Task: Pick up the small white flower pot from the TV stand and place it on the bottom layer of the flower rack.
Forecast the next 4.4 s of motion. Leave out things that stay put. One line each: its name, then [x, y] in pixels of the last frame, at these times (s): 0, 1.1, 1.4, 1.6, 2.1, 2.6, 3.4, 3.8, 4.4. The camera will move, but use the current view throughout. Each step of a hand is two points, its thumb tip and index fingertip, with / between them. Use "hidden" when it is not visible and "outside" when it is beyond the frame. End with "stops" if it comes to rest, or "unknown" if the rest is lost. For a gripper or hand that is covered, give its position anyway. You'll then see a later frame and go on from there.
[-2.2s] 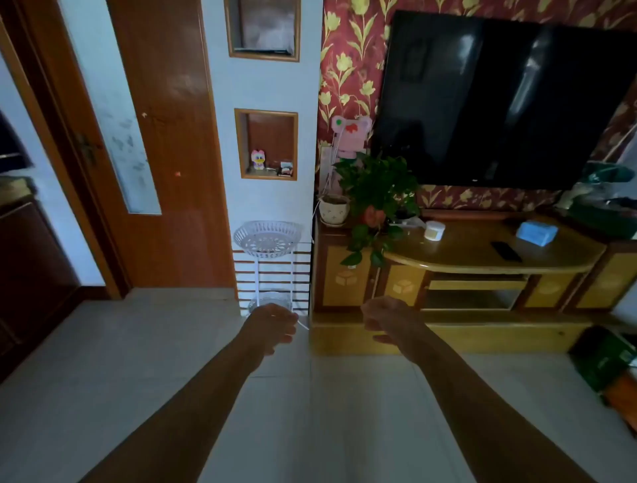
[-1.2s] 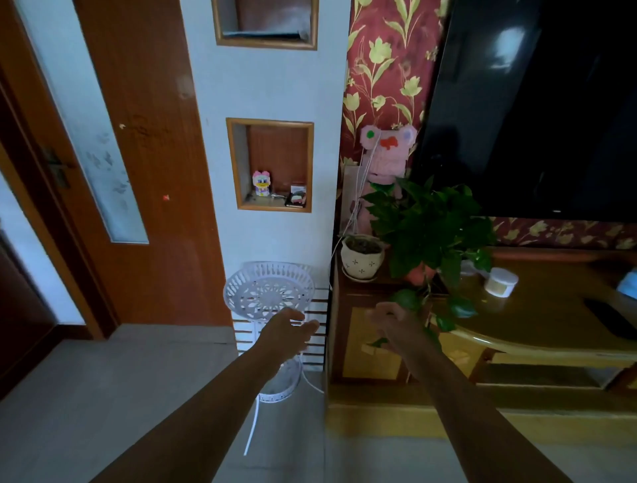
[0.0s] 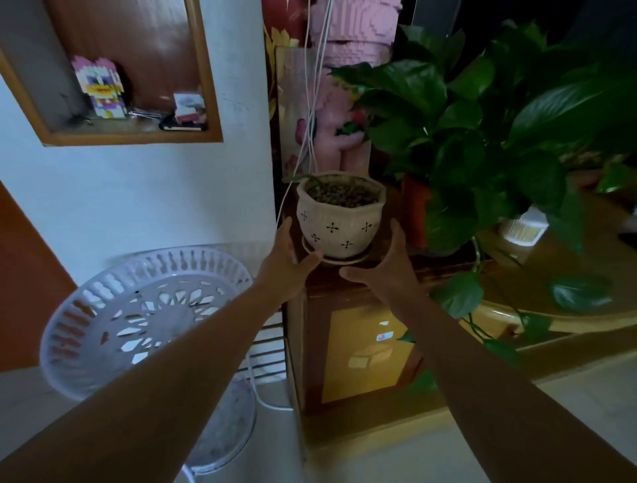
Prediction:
small white ceramic flower pot: [340, 216] [336, 220] [315, 202] [284, 175] [193, 159] [149, 375] [275, 474] [251, 451] [236, 420]
left hand: [324, 251]/[291, 217] [332, 248]/[305, 201] [310, 234]/[272, 180] [283, 215]/[231, 154] [197, 230]/[94, 126] outside/[31, 347] outside/[218, 477] outside/[207, 451] [248, 460]/[204, 418]
right hand: [338, 271]/[391, 216] [331, 273]/[379, 202] [305, 265]/[358, 182] [279, 251]/[338, 147] [192, 291]/[272, 114] outside/[256, 288] outside/[301, 411] outside/[276, 409] [248, 468]/[257, 385]

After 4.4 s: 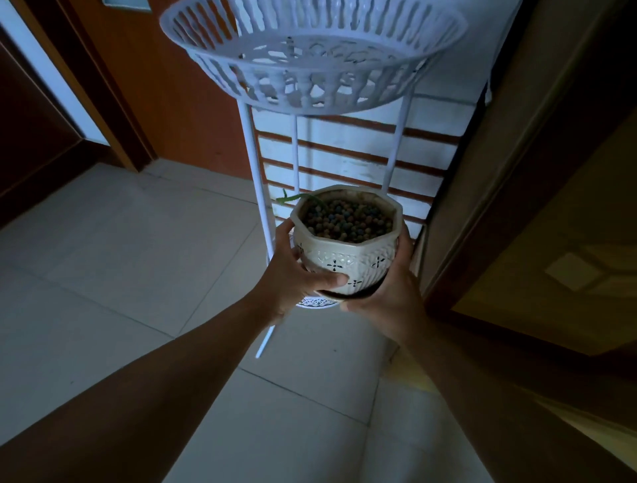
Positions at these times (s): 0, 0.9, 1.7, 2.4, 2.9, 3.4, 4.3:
small white ceramic flower pot: [346, 239] [325, 246] [319, 248] stops
left hand: [344, 288]/[310, 219] [328, 272]/[303, 234] [323, 272]/[303, 238] [321, 281]/[300, 240] [321, 253]/[304, 245] [307, 248]/[299, 240] [310, 248]/[299, 243]
right hand: [337, 303]/[389, 217] [321, 286]/[354, 225] [312, 279]/[344, 230] [326, 277]/[348, 235] [342, 240]/[337, 239] [337, 245]/[337, 232] [337, 241]/[346, 232]

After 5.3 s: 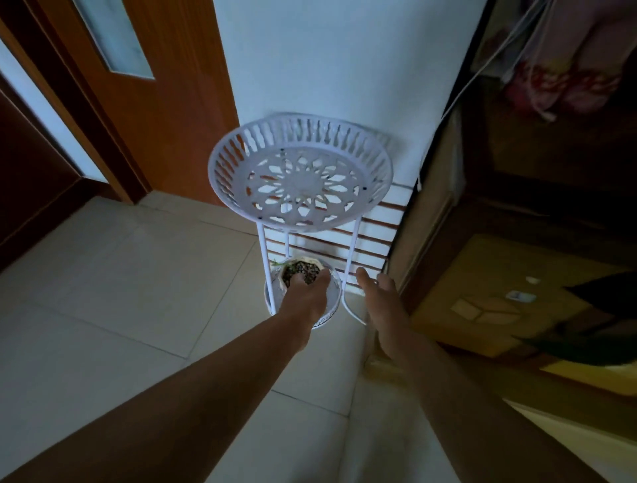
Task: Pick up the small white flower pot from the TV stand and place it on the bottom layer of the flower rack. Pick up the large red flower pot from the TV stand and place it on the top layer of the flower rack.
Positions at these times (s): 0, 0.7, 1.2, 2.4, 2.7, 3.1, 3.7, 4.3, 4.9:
left hand: [325, 264]/[309, 269] [414, 112]/[387, 159] outside outside/[558, 24] [598, 10]/[624, 34] [636, 86]/outside outside outside outside
right hand: [359, 266]/[378, 270] [492, 115]/[508, 151] outside [565, 3]/[633, 63] [575, 50]/outside [579, 124]/outside [635, 152]/outside [630, 144]/outside [571, 35]/outside

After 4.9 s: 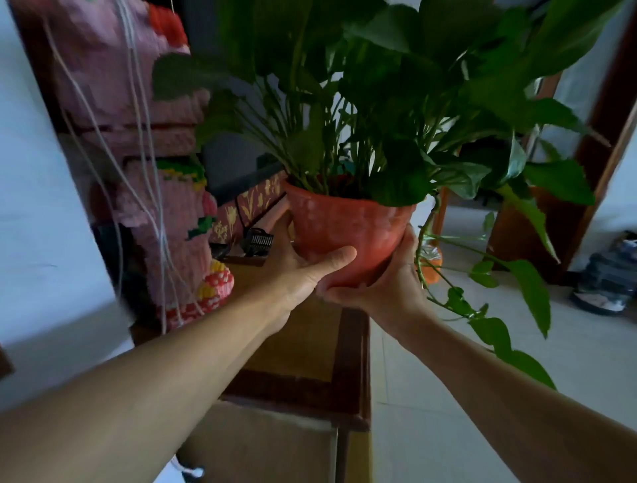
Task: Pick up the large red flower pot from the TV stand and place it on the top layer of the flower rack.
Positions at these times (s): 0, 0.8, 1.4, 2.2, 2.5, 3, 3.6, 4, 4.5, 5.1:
large red flower pot with leafy plant: [348, 237] hidden hidden outside outside outside outside outside outside outside

